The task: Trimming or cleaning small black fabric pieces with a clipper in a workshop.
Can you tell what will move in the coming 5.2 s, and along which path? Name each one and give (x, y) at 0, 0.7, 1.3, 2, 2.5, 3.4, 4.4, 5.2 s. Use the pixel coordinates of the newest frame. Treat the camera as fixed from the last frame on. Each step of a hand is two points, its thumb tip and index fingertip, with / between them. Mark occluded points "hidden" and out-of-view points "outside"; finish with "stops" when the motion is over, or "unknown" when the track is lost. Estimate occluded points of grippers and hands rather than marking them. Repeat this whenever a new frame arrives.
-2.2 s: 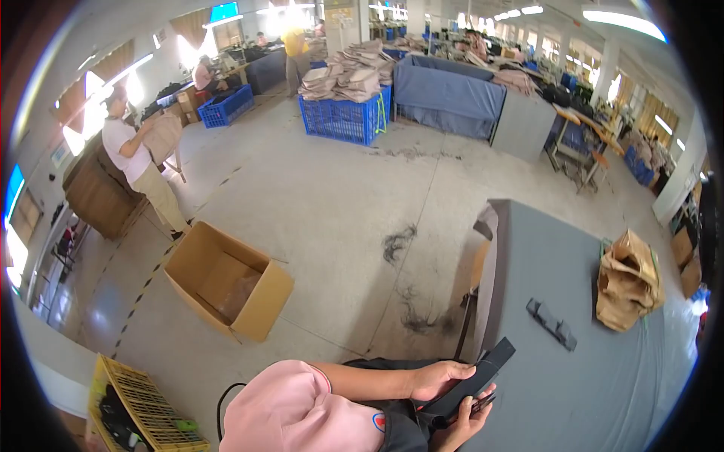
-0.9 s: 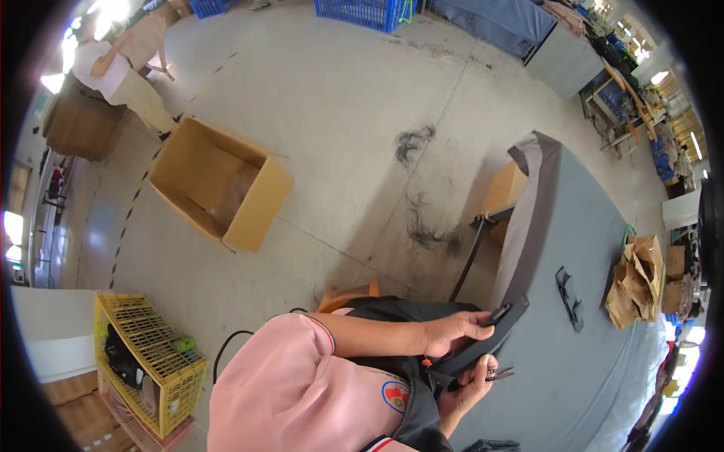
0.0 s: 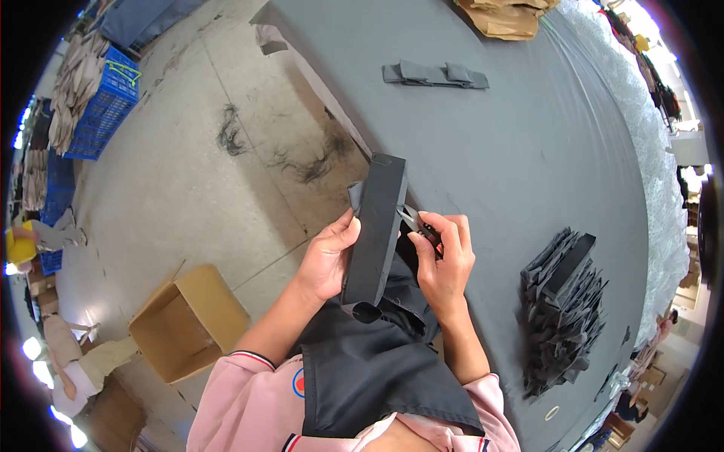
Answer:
dark gray fabric strip with loops: (376, 232) (391, 239) (383, 255) (392, 266) (384, 282) (406, 283) (464, 308) (481, 301)
thread snips with orange cord: (422, 227) (425, 236) (430, 254) (440, 243) (457, 261) (475, 276) (502, 322) (523, 315)
left hand: (351, 214)/(377, 206) (377, 227)/(395, 215) (371, 222)/(398, 232) (398, 239)/(411, 214) (403, 251)/(426, 247) (423, 269)/(433, 266) (465, 311)/(476, 297) (476, 317)/(500, 297)
right hand: (414, 232)/(425, 216) (424, 241)/(434, 229) (429, 262)/(434, 253) (440, 247)/(446, 240) (453, 266)/(463, 252) (459, 278)/(479, 256) (503, 320)/(502, 320) (514, 305)/(511, 310)

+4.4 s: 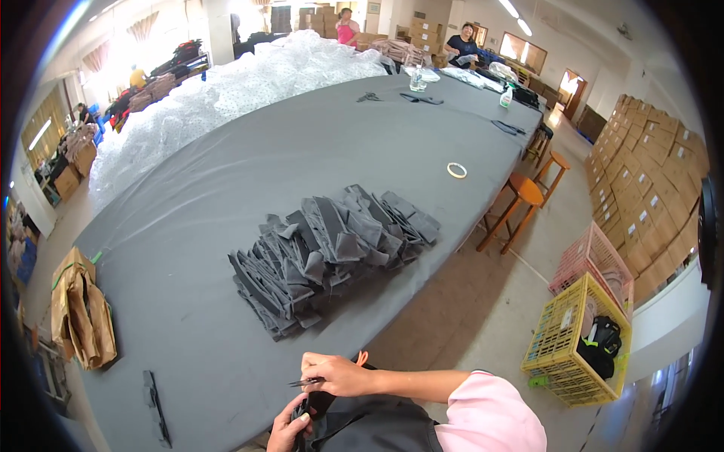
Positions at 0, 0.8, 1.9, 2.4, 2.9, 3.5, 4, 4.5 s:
dark gray fabric strip with loops: (310, 411) (286, 418) (269, 411) (272, 410) (271, 413) (270, 414) (273, 414) (282, 437)
thread snips with orange cord: (310, 382) (295, 370) (289, 384) (293, 377) (289, 387) stops
left hand: (307, 417)/(303, 393) (300, 422)/(283, 396) (286, 424)/(262, 400) (291, 423)/(267, 400) (290, 424)/(264, 402) (288, 423)/(261, 402) (290, 426)/(264, 403) (263, 427)/(270, 401)
right hand: (306, 385)/(309, 381) (285, 384)/(291, 385) (297, 385)/(284, 377) (294, 383)/(290, 372) (294, 392)/(285, 380) (295, 397)/(286, 387) (297, 390)/(290, 383) (290, 393)/(284, 386)

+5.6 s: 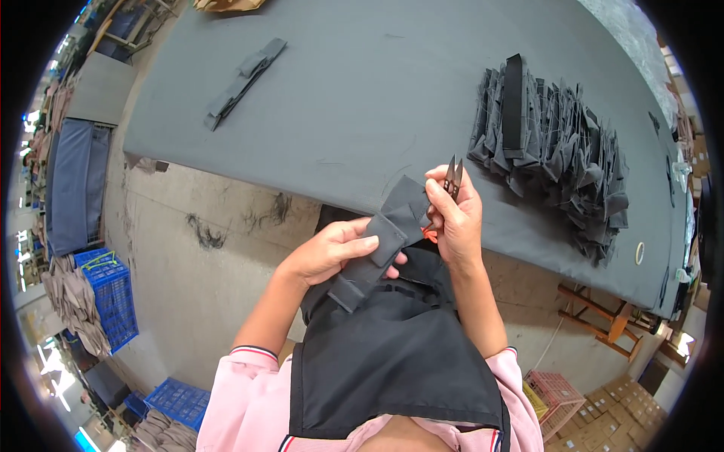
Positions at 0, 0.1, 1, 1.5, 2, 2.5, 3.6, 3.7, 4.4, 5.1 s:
dark gray fabric strip with loops: (382, 242) (383, 243) (390, 230) (386, 235) (385, 239) (384, 251) (380, 197) (367, 196) (318, 209) (288, 223)
thread snips with orange cord: (452, 182) (447, 178) (432, 228) (412, 261) (415, 239) (407, 250) (409, 205) (391, 207) (346, 197) (368, 229)
left hand: (383, 244)/(393, 210) (390, 240)/(406, 233) (400, 233)/(401, 220) (389, 236)/(387, 222) (390, 244)/(394, 220) (391, 258)/(400, 230) (378, 208)/(381, 180) (367, 206)/(372, 188) (320, 218)/(319, 200) (283, 233)/(295, 213)
right hand: (429, 182)/(431, 179) (424, 179)/(425, 174) (417, 227)/(426, 218) (401, 253)/(398, 247) (406, 246)/(409, 227) (411, 258)/(408, 237) (383, 209)/(390, 187) (369, 207)/(372, 200) (332, 203)/(332, 201) (349, 231)/(343, 218)

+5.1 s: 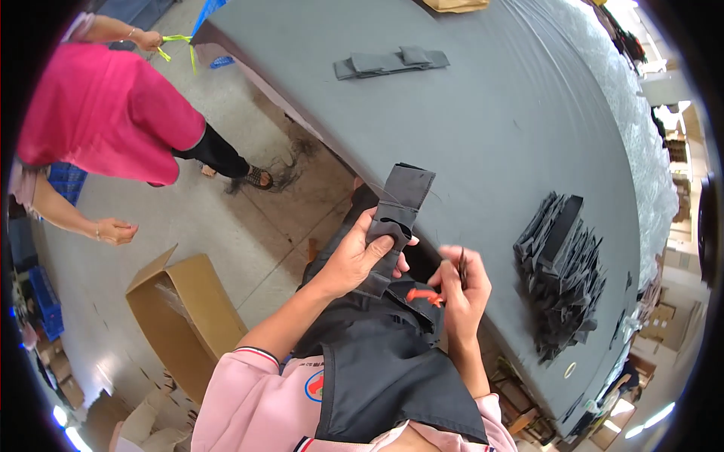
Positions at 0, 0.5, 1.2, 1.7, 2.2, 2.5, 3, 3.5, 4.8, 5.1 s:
dark gray fabric strip with loops: (391, 227) (403, 238) (407, 236) (415, 240) (418, 246) (419, 249) (419, 248) (435, 246) (420, 234) (414, 232)
thread snips with orange cord: (462, 271) (445, 239) (453, 244) (440, 239) (438, 247) (436, 247) (438, 252) (460, 240) (468, 255) (465, 257)
left hand: (393, 236)/(395, 219) (407, 242)/(408, 231) (412, 239)/(412, 232) (418, 254)/(411, 222) (423, 262)/(414, 227) (426, 263)/(414, 229) (425, 262)/(414, 227) (436, 261)/(428, 225) (422, 227)/(421, 225) (413, 218)/(418, 221)
right hand: (444, 264)/(443, 251) (440, 241)/(450, 224) (444, 246)/(455, 234) (442, 246)/(448, 226) (440, 260)/(444, 236) (444, 262)/(443, 237) (434, 260)/(437, 237) (454, 250)/(464, 230) (451, 241)/(454, 237) (446, 254)/(454, 248)

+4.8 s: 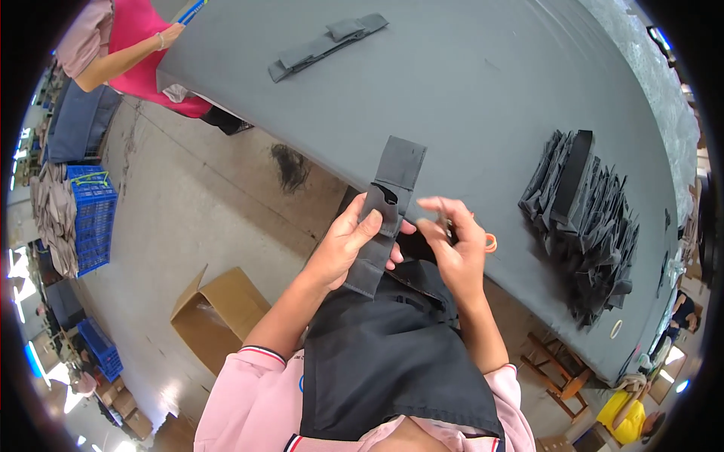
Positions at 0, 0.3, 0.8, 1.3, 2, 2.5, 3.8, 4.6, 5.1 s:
dark gray fabric strip with loops: (385, 215) (382, 213) (384, 203) (407, 214) (417, 227) (394, 206) (377, 204) (399, 207) (399, 214)
thread snips with orange cord: (446, 228) (447, 230) (410, 236) (432, 235) (448, 245) (444, 247) (479, 230) (446, 213) (426, 237)
left hand: (378, 208)/(391, 204) (373, 200)/(388, 200) (386, 202)/(382, 183) (411, 235)/(400, 195) (420, 245)/(409, 196) (394, 223)/(382, 175) (379, 203)/(380, 178) (406, 224)/(388, 183) (397, 209)/(406, 195)
right hand: (422, 216)/(426, 211) (423, 231)/(432, 223) (414, 251)/(416, 236) (411, 233)/(410, 223) (422, 244)/(424, 246) (421, 237)/(413, 240) (452, 244)/(460, 245) (417, 223)/(427, 226) (415, 235)/(407, 217)

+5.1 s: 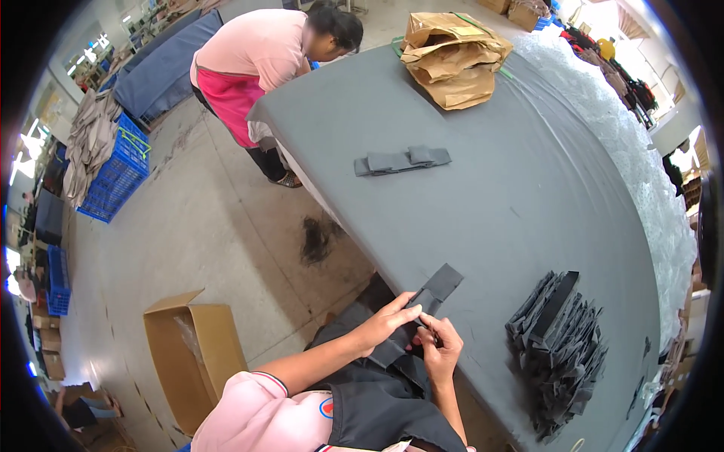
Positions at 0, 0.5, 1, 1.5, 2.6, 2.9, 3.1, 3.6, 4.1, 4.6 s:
dark gray fabric strip with loops: (416, 311) (410, 323) (404, 307) (404, 291) (394, 300) (403, 306) (404, 311) (402, 320) (400, 298) (414, 288)
thread snips with orange cord: (431, 332) (420, 344) (427, 341) (449, 335) (434, 313) (434, 292) (435, 301) (435, 308) (445, 320) (425, 317)
left hand: (419, 305)/(424, 299) (411, 309)/(417, 313) (405, 299)/(411, 296) (403, 282)/(413, 280) (383, 266)/(407, 293) (406, 292)/(409, 273) (406, 299)/(416, 290) (409, 303)/(417, 302) (407, 281)/(413, 273) (415, 296)/(423, 254)
right hand: (422, 330)/(422, 314) (418, 340)/(413, 326) (408, 337)/(410, 334) (431, 321)/(424, 322) (415, 307)/(425, 294) (421, 294)/(419, 292) (422, 305)/(423, 296) (438, 315)/(441, 304) (442, 322)/(448, 311) (413, 319)/(417, 303)

